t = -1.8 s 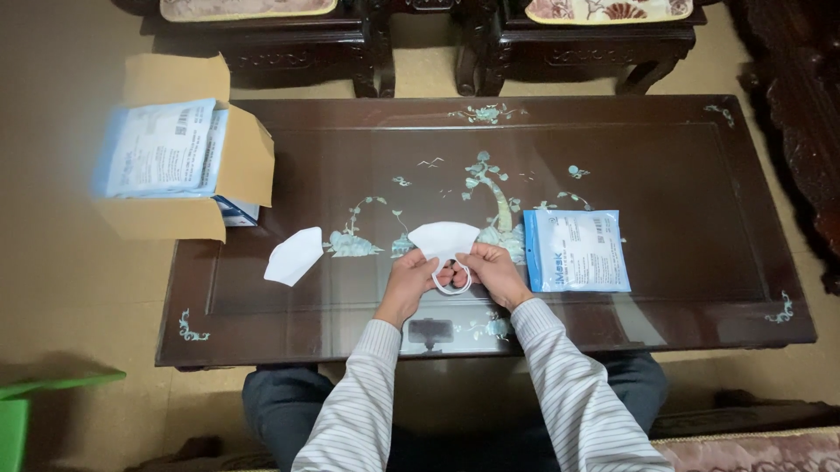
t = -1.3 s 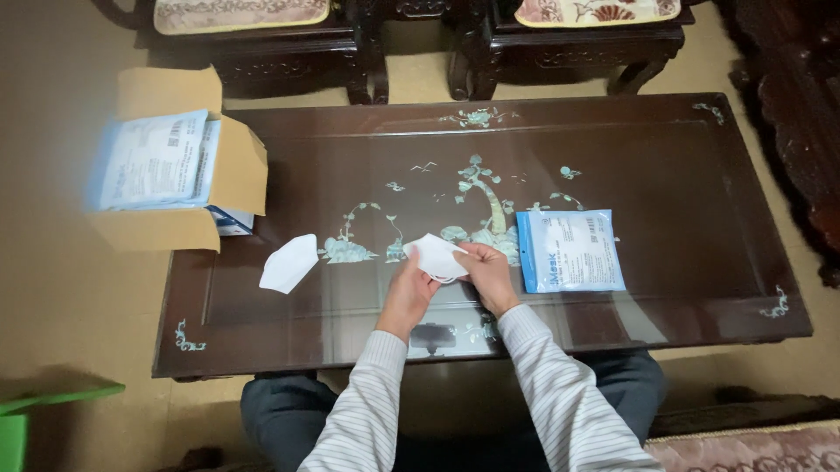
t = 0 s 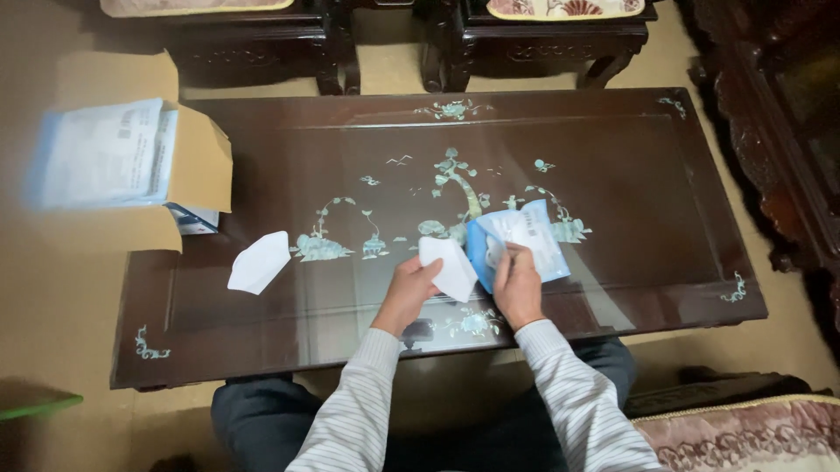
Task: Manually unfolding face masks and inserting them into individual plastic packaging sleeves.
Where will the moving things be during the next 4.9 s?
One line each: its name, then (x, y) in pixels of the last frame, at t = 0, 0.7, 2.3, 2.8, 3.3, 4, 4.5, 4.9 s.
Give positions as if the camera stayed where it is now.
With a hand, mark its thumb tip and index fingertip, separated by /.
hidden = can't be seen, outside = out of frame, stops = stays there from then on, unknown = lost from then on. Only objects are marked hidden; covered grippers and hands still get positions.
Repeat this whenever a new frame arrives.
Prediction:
white folded face mask: (260, 262) (260, 262) hidden hidden hidden (250, 262) (259, 257) (416, 242)
blue and white plastic mask sleeve: (518, 245) (445, 259) (475, 247) (512, 245) (540, 243) (554, 244) stops
left hand: (446, 257)/(440, 255) (396, 236)/(410, 244) unknown
right hand: (504, 253)/(505, 253) (441, 259)/(454, 232) (450, 273)/(453, 240) unknown

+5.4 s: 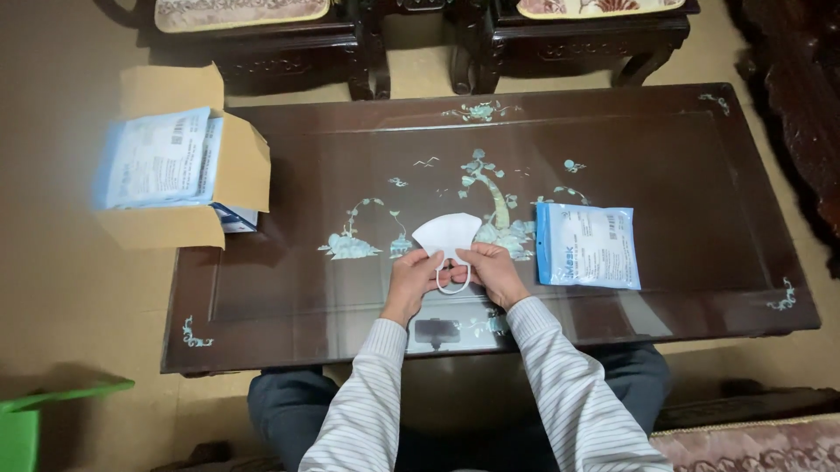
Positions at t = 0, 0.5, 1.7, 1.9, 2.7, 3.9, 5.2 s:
white folded face mask: (448, 236) (452, 271) (449, 264) (476, 273) hidden hidden hidden
blue and white plastic mask sleeve: (588, 245) (588, 245) (574, 248) (529, 253) (470, 262) (474, 260) (133, 152)
left hand: (443, 251)/(440, 253) (436, 262)/(440, 257) (443, 256)/(445, 252) (473, 264)/(471, 262) (473, 251)/(460, 255) (484, 251)/(467, 254) (113, 137)/(84, 115)
right hand: (452, 249)/(453, 252) (464, 256)/(463, 249) (549, 252)/(556, 253) (515, 263)/(518, 265) (481, 268)/(489, 240) (480, 268)/(485, 242) (504, 287)/(519, 263)

